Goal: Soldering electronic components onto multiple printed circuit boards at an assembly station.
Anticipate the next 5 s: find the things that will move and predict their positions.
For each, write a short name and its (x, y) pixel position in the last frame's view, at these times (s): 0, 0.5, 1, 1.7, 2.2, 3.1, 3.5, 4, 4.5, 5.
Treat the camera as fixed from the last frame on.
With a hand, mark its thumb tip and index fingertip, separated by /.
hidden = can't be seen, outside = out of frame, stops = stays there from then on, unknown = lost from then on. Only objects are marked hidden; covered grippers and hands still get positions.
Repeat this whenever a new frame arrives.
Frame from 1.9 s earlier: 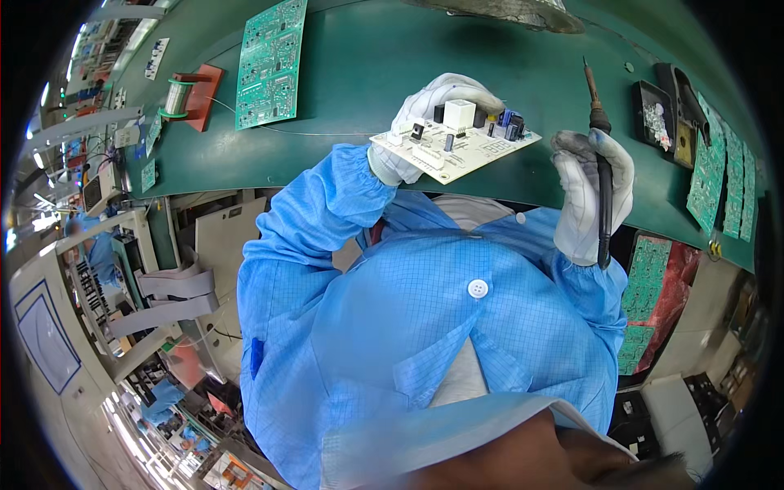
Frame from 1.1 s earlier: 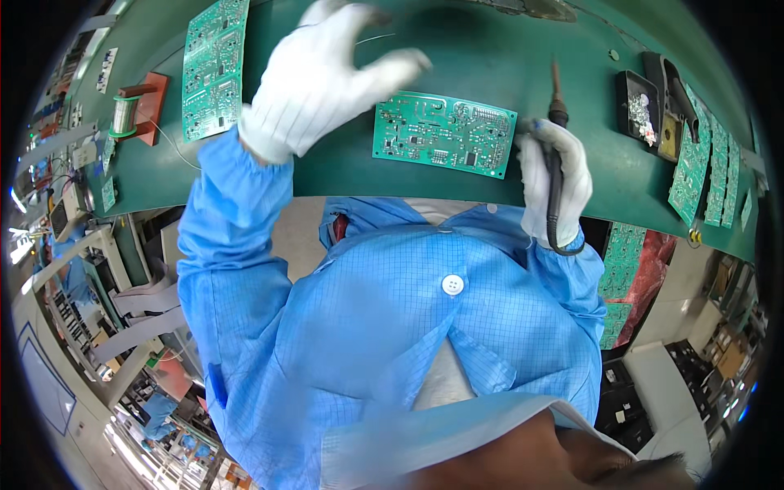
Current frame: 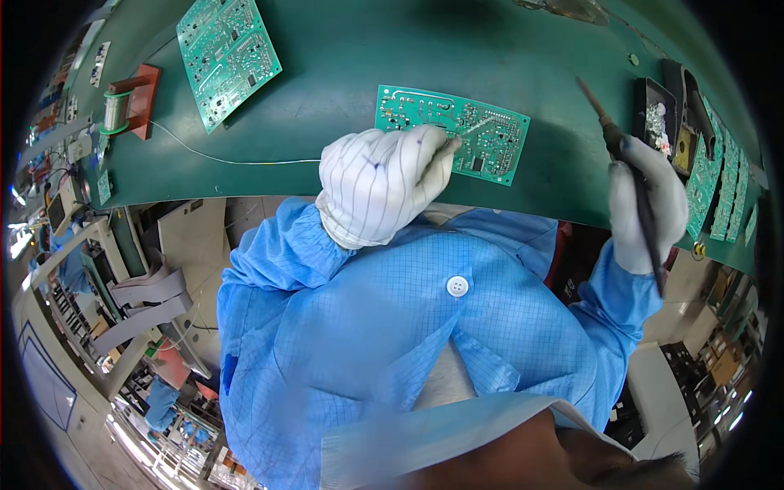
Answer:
small green circuit board with white component side: (452, 134) (452, 134) (452, 134) (452, 134) (452, 134) (452, 134) (452, 134) (452, 134) (486, 142) (472, 195)
black-handled soldering iron: (626, 162) (593, 141) (581, 128) (585, 130) (589, 132) (597, 139) (600, 144) (607, 153) (570, 144) (562, 169)
thin silver solder wire: (300, 160) (320, 149) (324, 151) (331, 147) (332, 146) (331, 142) (330, 146) (303, 149) (183, 130) (284, 138)
left hand: (440, 147)/(434, 143) (434, 165)/(433, 169) (438, 159)/(437, 162) (451, 153)/(452, 153) (455, 153)/(454, 152) (466, 158)/(464, 146) (463, 155)/(466, 143) (443, 160)/(454, 127) (473, 150)/(450, 111) (457, 196)/(488, 175)
right hand: (615, 166)/(627, 143) (610, 150)/(592, 124) (601, 130)/(580, 110) (604, 124)/(584, 107) (611, 130)/(590, 107) (622, 145)/(599, 119) (625, 150)/(602, 124) (632, 167)/(616, 141) (529, 178)/(549, 147) (523, 198)/(529, 177)

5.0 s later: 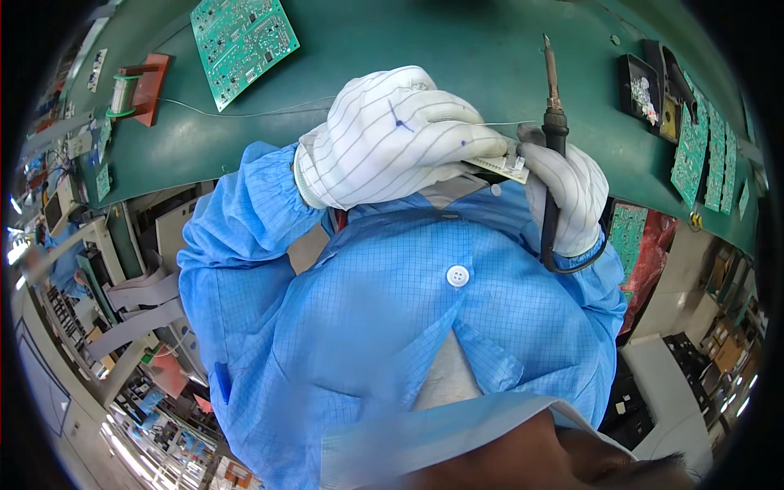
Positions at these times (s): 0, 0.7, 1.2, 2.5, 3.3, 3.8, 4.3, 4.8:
small green circuit board with white component side: (472, 162) (445, 89) (437, 103) stops
black-handled soldering iron: (555, 137) (621, 122) (598, 121) (574, 94) (567, 91) (569, 94) (578, 99) (584, 104)
thin silver solder wire: (292, 110) (490, 15) (482, 22) stops
left hand: (457, 167)/(486, 139) (467, 80)/(485, 66) (457, 98)/(476, 84) (458, 90)/(472, 77) stops
right hand: (521, 169)/(525, 144) (609, 125)/(618, 103) (609, 150)/(600, 112) (593, 128)/(576, 86) (584, 125)/(569, 84) (593, 129)/(574, 86) (603, 134)/(584, 91) (612, 142)/(591, 94)

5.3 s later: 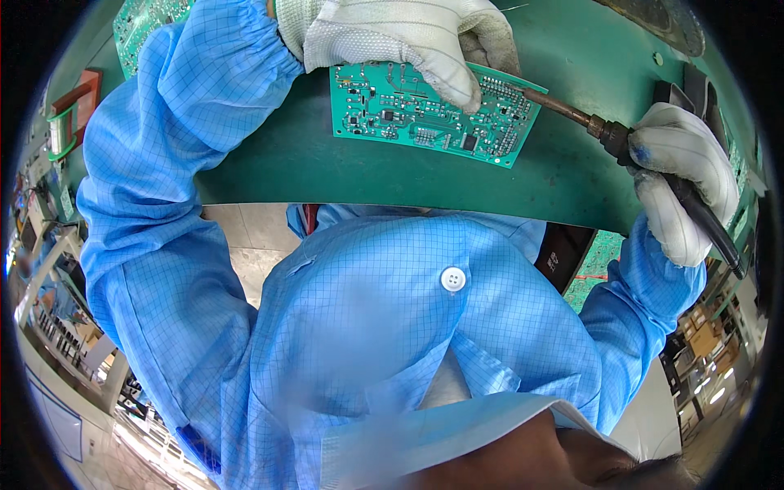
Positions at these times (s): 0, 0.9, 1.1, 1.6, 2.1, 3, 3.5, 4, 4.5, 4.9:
black-handled soldering iron: (627, 148) (636, 155) (633, 151) (618, 141) (606, 132) (631, 143) (618, 135) (607, 126) (628, 140) (625, 138)
right hand: (644, 200)/(641, 141) (643, 198)/(647, 153) (641, 194)/(644, 148) (637, 189)/(631, 135) (626, 181)/(616, 129) (642, 187)/(645, 141) (639, 187)/(631, 128) (631, 179)/(620, 121) (648, 184)/(642, 133) (644, 182)/(638, 131)

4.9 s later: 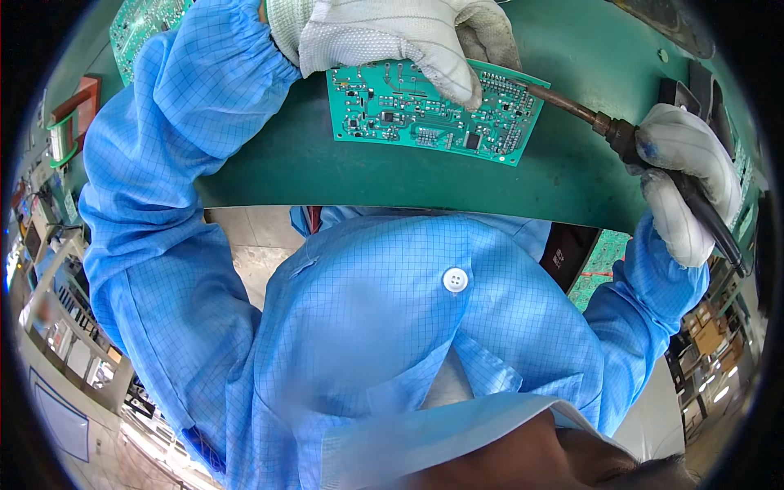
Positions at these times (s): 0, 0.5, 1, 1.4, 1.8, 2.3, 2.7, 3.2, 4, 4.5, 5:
small green circuit board with white component side: (436, 109) (476, 124) (473, 182) (468, 157) (437, 142) (437, 142) (437, 142) (437, 142) (437, 142) (437, 142) (436, 113)
black-handled soldering iron: (633, 147) (682, 173) (673, 155) (674, 151) (682, 219) (611, 225) (598, 207) (602, 188) (605, 200) (676, 202) (707, 131)
thin silver solder wire: hidden (512, 0) (233, 139) (522, 30) (96, 162) (273, 156) (288, 148) (291, 145) (295, 142) (289, 143) (199, 188)
left hand: (470, 110)/(492, 73) (471, 125)/(506, 94) (446, 177)/(487, 171) (463, 162)/(494, 135) (457, 187)/(482, 48) (442, 157)/(443, 164) (454, 150)/(452, 154) (452, 151)/(456, 155) (460, 157)/(460, 152) (458, 162)/(462, 152) (371, 150)/(369, 138)
right hand: (652, 194)/(647, 141) (679, 181)/(695, 171) (671, 154)/(680, 148) (667, 155)/(678, 149) (674, 211)/(688, 213) (604, 244)/(626, 228) (589, 230)/(608, 204) (600, 213)/(613, 185) (601, 226)/(614, 197) (668, 212)/(684, 205) (719, 171)/(718, 165)

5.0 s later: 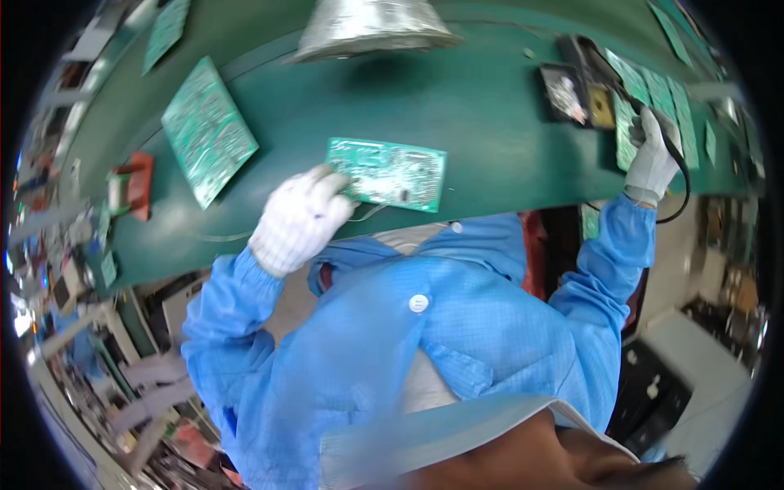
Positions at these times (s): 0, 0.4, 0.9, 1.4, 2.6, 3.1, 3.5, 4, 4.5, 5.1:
small green circuit board with white component side: (386, 174) (312, 185) (120, 91) (124, 104) hidden hidden hidden hidden hidden hidden
thin silver solder wire: (230, 238) (147, 245) (167, 132) (171, 137) (168, 88) (167, 109) (168, 140) (184, 240) (188, 213) (187, 417)
large green circuit board panel: hidden outside outside outside (720, 295) (644, 292) (706, 258) (708, 159) (705, 144) (713, 147)
large green circuit board panel: hidden hidden (155, 38) (155, 38) (160, 31) (45, 134) (67, 254) (387, 172) (399, 145) (399, 145)
left hand: (349, 211)/(343, 200) (279, 172)/(268, 171) (107, 104)/(104, 106) (118, 118)/(113, 121) (132, 85)/(136, 69) unknown
right hand: (645, 111)/(646, 109) (609, 117)/(605, 102) outside outside (723, 359)/(727, 349) (644, 320)/(652, 319) (696, 310)/(704, 302) (714, 200)/(714, 194) (707, 180)/(716, 194) (473, 230)/(475, 186)

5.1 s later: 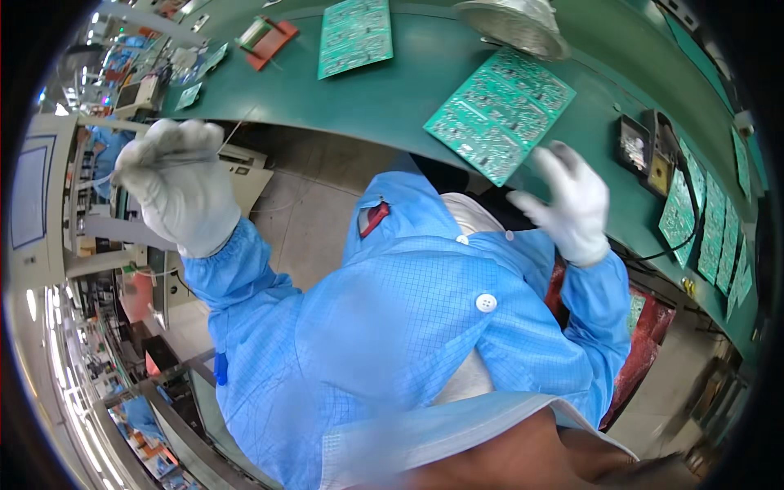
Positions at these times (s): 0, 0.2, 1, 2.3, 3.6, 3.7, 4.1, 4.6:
black-handled soldering iron: (673, 147) (673, 147) (673, 147) (638, 180) (594, 151) (594, 151) (594, 145) (594, 141)
thin silver solder wire: (229, 137) (267, 129) (375, 120) (382, 89) (427, 82) stops
left hand: (118, 188)/(131, 161) (88, 300)/(90, 288) (492, 197)/(489, 174) (482, 171)/(506, 124) (516, 124)/(520, 113) stops
right hand: (525, 194)/(543, 152) (491, 179)/(501, 155) (523, 196)/(531, 178) (639, 197)/(649, 195) (583, 180)/(598, 164) (584, 181)/(599, 164) (587, 177)/(599, 159) (588, 176)/(598, 156)

